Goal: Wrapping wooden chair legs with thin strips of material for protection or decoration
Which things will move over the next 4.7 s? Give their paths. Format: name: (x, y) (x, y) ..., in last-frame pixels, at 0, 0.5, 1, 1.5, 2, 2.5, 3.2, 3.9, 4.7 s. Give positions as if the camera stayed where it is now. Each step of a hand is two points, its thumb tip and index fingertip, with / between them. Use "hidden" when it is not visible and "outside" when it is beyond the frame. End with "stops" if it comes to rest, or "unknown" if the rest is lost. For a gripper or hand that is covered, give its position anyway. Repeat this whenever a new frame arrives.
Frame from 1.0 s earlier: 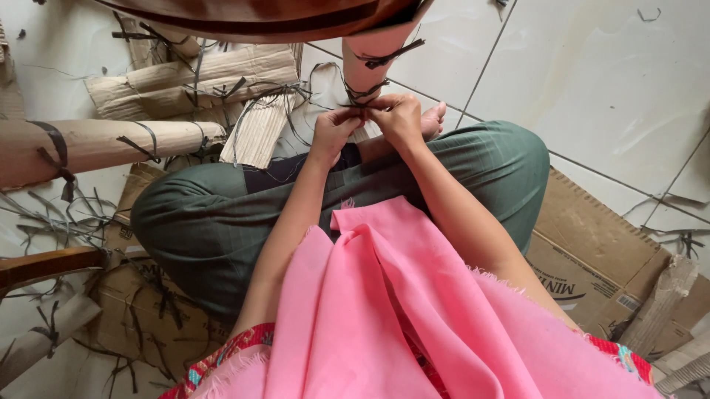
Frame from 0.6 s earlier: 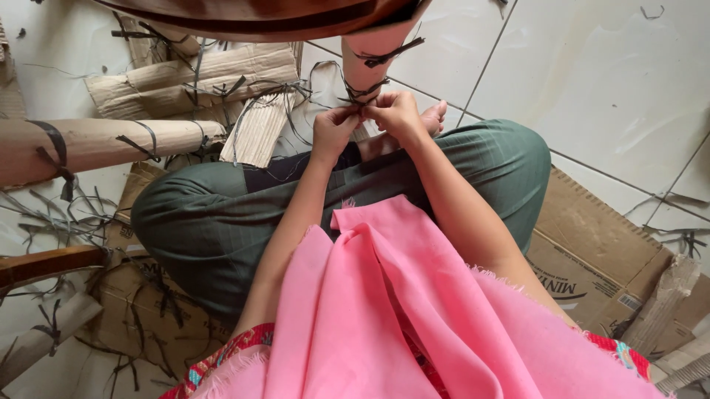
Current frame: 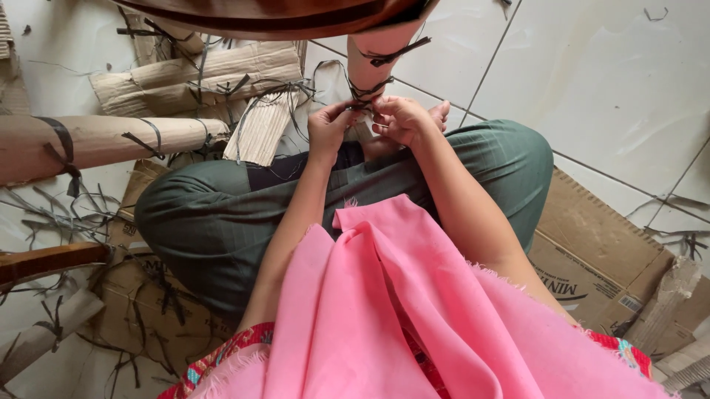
pale corrugated cardboard piece: (263, 127) (263, 127) (263, 127) (233, 143) (287, 108) (89, 217) stops
thin black tie strip: (364, 104) (357, 108) (356, 105) (345, 116) stops
left hand: (358, 109)/(359, 99) (347, 128)/(337, 107) (325, 178)/(317, 157) (329, 187)/(318, 171) (323, 195)/(312, 176) (315, 200)/(307, 187) (272, 282)/(279, 275) (152, 344)/(129, 346) (179, 314)/(139, 338)
right hand: (369, 101)/(375, 103) (367, 110)/(374, 115) (344, 130)/(349, 130) (245, 130)/(237, 118) (299, 139)/(295, 130) (257, 136)/(241, 124) (194, 232)/(180, 231) (168, 333)/(167, 330) (193, 317)/(188, 313)

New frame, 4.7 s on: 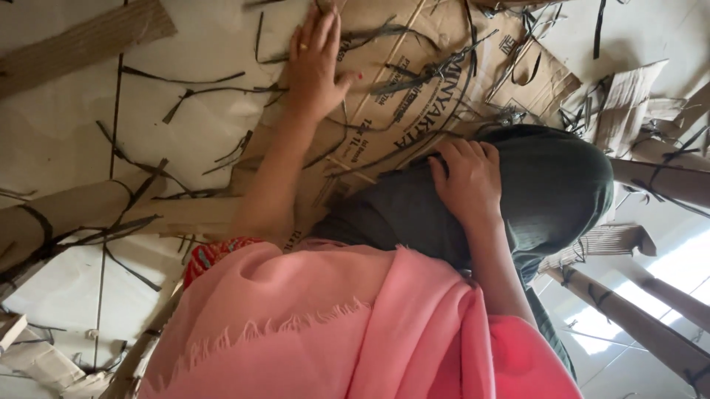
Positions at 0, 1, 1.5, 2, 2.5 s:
black plastic strip bunch: (419, 76) (421, 100) (562, 193) (588, 297) (629, 345)
left hand: (358, 70)/(342, 15) (388, 119)/(397, 120) (514, 209)/(511, 208) (633, 253)/(634, 260) (683, 337)/(686, 343)
right hand: (435, 160)/(439, 153) (441, 173)/(444, 165) (517, 221)/(526, 178) (665, 343)/(642, 329) (611, 350)/(618, 338)

